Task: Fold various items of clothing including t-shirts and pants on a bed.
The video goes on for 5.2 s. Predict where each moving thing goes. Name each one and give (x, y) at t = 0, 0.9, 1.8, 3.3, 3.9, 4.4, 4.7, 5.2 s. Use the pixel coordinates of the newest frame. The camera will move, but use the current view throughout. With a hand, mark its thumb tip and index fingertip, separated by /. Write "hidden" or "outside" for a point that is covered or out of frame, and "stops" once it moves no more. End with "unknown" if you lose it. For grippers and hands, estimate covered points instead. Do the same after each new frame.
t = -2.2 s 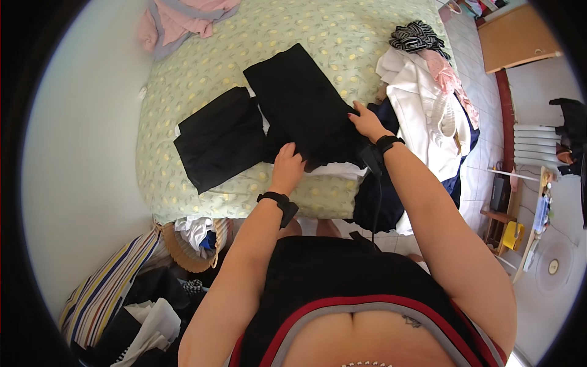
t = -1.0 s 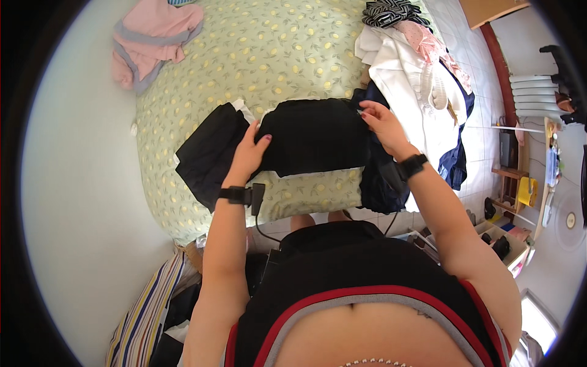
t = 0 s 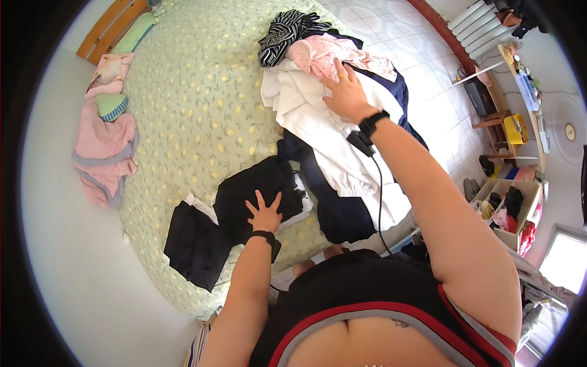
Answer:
pink polka-dot pants: (330, 55) (351, 121) (342, 157) outside (219, 354) (205, 353) (180, 337) (99, 184)
left hand: (282, 215)/(281, 193) (289, 190)/(282, 173) (319, 223)/(319, 215) (239, 321)/(241, 324) (187, 325)/(181, 322) (176, 313)/(165, 276) (197, 284)/(188, 256) (62, 233)/(58, 225)
right hand: (331, 95)/(329, 75) (366, 205)/(359, 210) (348, 114)/(357, 95) (282, 362)/outside (257, 312)/(263, 295) unknown

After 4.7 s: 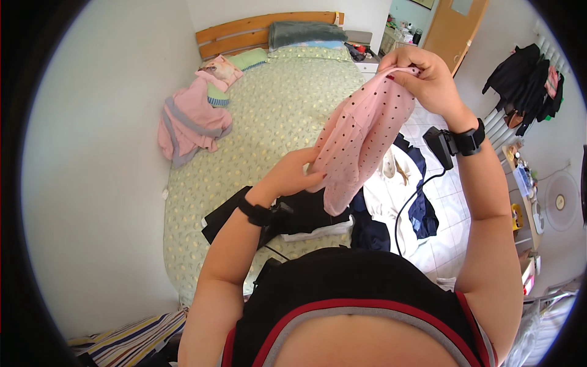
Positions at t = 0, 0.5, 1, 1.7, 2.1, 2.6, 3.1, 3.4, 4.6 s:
pink polka-dot pants: (360, 138) (303, 103) (316, 188) (309, 204) (294, 195) (285, 193) (309, 207) (312, 217) (317, 215)
white sweatpants: (393, 188) (393, 188) (393, 188) (393, 188) (393, 188) (393, 188) (393, 188) (393, 188) (399, 154)
left hand: (319, 174)/(328, 155) (230, 99)/(231, 93) (294, 237)/(299, 234) (308, 239)/(312, 217) (309, 239)/(306, 222) (299, 224)/(300, 219) (292, 248)/(298, 242) (289, 242)/(293, 239) (313, 238)/(316, 223)
right hand: (393, 74)/(400, 75) (344, 37)/(341, 32) (382, 186)/(376, 180) (367, 233)/(365, 228) (322, 186)/(317, 174) (331, 197)/(322, 193) (352, 216)/(342, 211) (342, 213)/(339, 210) (385, 186)/(389, 182)

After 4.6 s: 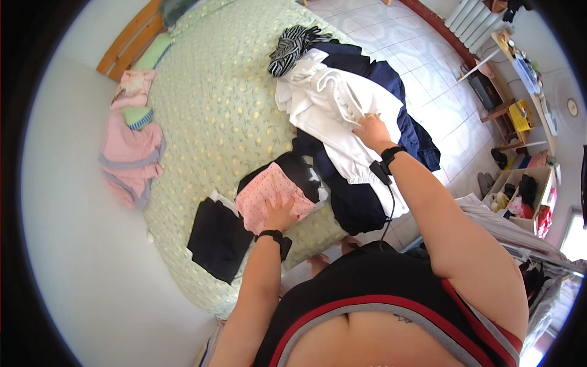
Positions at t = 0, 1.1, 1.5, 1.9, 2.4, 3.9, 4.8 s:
white sweatpants: (344, 115) (479, 197) (467, 181) (464, 299) (533, 215) (252, 295) (250, 208)
left hand: (296, 217)/(293, 198) (371, 76)/(367, 55) (419, 56)/(394, 52) (465, 171)/(487, 114) (457, 155)/(477, 45) (261, 236)/(264, 236) (290, 246)/(292, 239)
right hand: (356, 131)/(360, 122) (520, 147)/(536, 127) (497, 120)/(516, 107) (482, 192)/(514, 128) unknown

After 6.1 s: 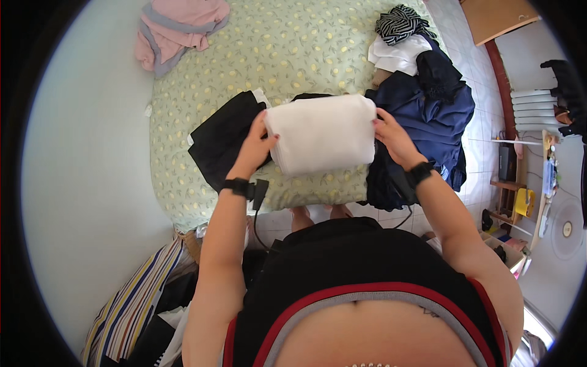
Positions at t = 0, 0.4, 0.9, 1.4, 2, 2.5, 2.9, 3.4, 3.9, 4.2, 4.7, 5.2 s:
white sweatpants: (322, 134) (322, 132) (240, 101) (219, 145) (253, 128) stops
navy pants with checkered cuffs: (427, 115) (427, 115) (427, 115) (427, 115) (427, 115) (427, 115) (427, 115) (427, 115) (427, 115) (427, 115) (437, 136) (472, 161)
large dark garment: (438, 75) (438, 75) (438, 75) (438, 75) (438, 75) (438, 75) (438, 75) (439, 75) (454, 113) (462, 114) (436, 95) (470, 127)
left hand: (277, 138)/(266, 115) (289, 151)/(285, 150) (212, 133)/(212, 123) (241, 163)/(226, 143) unknown
right hand: (377, 122)/(367, 117) (359, 143)/(358, 149) (319, 96)/(309, 88) (280, 154)/(280, 155) (347, 160)/(343, 160) (409, 125)/(405, 121) (433, 95)/(431, 100) (438, 93)/(439, 93) (424, 158)/(427, 154) (419, 159)/(423, 153) (463, 141)/(463, 143) (488, 178)/(492, 179)

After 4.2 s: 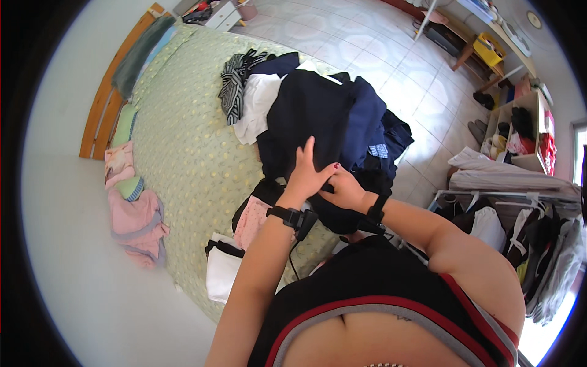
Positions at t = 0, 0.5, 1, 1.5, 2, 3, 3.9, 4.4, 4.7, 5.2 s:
navy pants with checkered cuffs: (364, 119) (343, 129) (359, 145) (297, 125) (227, 175) (127, 244) (172, 141) (229, 233) (153, 190) (180, 260)
large dark garment: (307, 119) (289, 121) (303, 127) stops
left hand: (330, 166)/(310, 137) (259, 168)/(260, 159) (317, 177)/(321, 159) (246, 145)/(249, 96) (79, 175)/(88, 90) (110, 219)/(72, 158) (207, 170)/(197, 159) (232, 247)/(222, 228) (182, 255)/(169, 244) (187, 324)/(180, 321)
right hand: (323, 191)/(322, 182) (357, 111)/(366, 106) (378, 146)/(383, 142) (329, 184)/(328, 149) unknown

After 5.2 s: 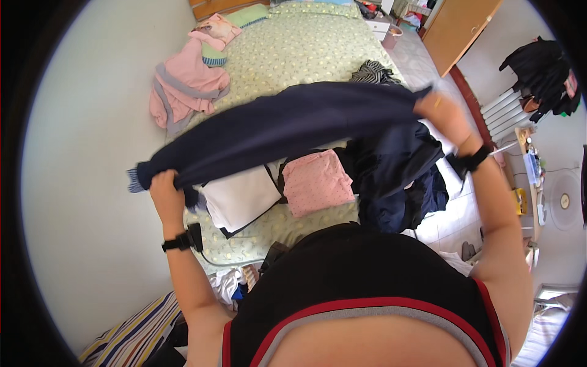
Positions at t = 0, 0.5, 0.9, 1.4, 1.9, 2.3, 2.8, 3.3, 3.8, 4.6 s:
navy pants with checkered cuffs: (293, 119) (355, 138) (354, 143) (335, 117) (313, 123) (319, 87) (328, 137) (333, 149) (348, 150) (348, 150)
large dark garment: (394, 161) (394, 161) (394, 161) (394, 161) (394, 161) (394, 161) (394, 161) (394, 161) (394, 161) (461, 141)
left hand: (174, 185)/(175, 174) (215, 150)/(220, 148) (310, 166)/(320, 149) (320, 184)/(316, 169) (309, 173)/(309, 155) (258, 117)/(261, 104) (281, 182)/(284, 174) (315, 187)/(305, 161) (331, 194)/(332, 166) (391, 138)/(396, 121)
right hand: (426, 116)/(419, 110) (382, 216)/(379, 210) (380, 217)/(380, 212) (355, 119)/(350, 113) (361, 151)/(350, 137) (363, 109)/(356, 101) (362, 170)/(362, 168) (349, 175)/(357, 163) (384, 161)/(396, 151) (406, 138)/(405, 146)

